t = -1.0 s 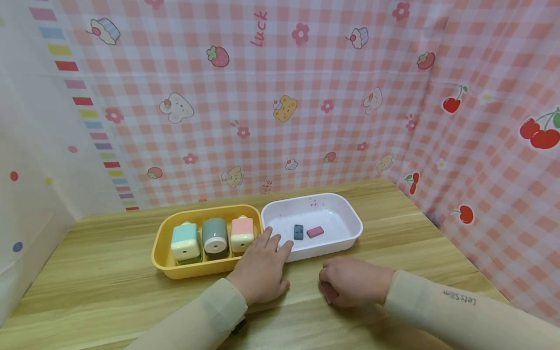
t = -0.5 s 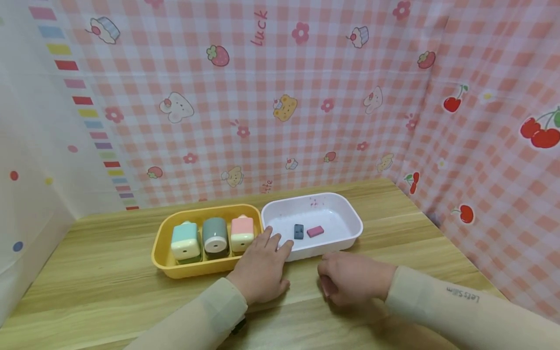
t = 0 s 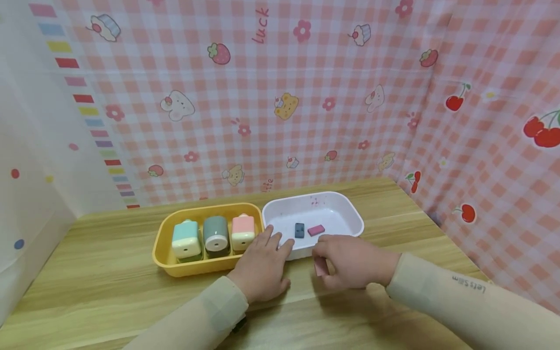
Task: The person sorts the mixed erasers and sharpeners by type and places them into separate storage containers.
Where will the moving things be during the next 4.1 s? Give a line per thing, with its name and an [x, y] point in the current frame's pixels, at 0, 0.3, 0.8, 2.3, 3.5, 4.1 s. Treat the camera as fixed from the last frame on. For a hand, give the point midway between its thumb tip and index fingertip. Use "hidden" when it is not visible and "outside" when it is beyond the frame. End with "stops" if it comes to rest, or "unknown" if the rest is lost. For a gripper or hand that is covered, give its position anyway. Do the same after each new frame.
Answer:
small peach-pink eraser: [320, 267] [313, 249] [301, 230] hidden hidden hidden
right hand: [319, 268] [311, 251] [300, 232] [289, 230] [286, 235] [286, 233]

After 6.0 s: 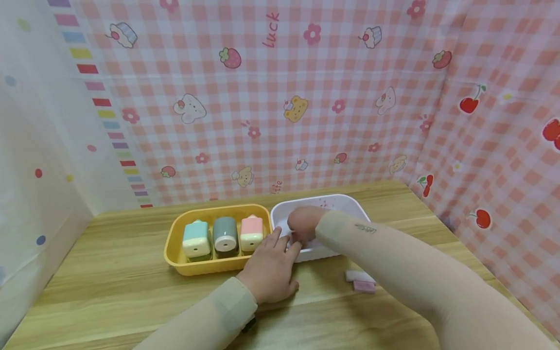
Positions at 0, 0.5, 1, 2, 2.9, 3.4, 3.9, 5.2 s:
long white eraser: [360, 276] [360, 276] [360, 276] [349, 276] [348, 275] [347, 274] [336, 266] [321, 218]
right hand: [294, 234] [304, 225] [338, 255] [348, 273] [345, 275] [346, 271] [333, 265] [319, 216]

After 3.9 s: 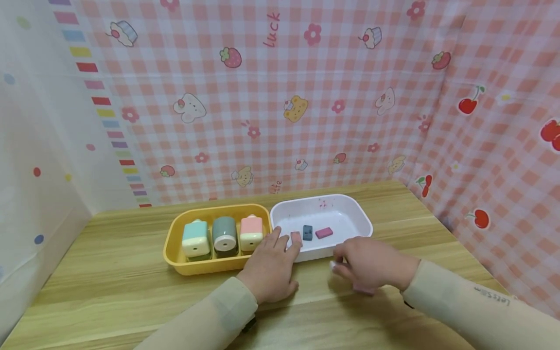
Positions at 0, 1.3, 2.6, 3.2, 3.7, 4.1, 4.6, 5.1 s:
long white eraser: [336, 265] [321, 217] hidden hidden hidden hidden hidden hidden
right hand: [333, 265] [319, 216] [315, 221] stops

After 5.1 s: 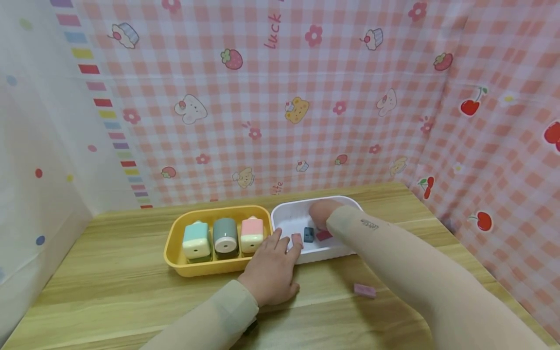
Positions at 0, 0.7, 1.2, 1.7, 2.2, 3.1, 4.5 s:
lilac-pink rectangular eraser: [365, 291] [365, 291] [365, 291] [365, 291] [358, 289] [357, 288] [335, 224]
right hand: [313, 221] [318, 217] [328, 226] [351, 272] [358, 288] [352, 281] [329, 224]

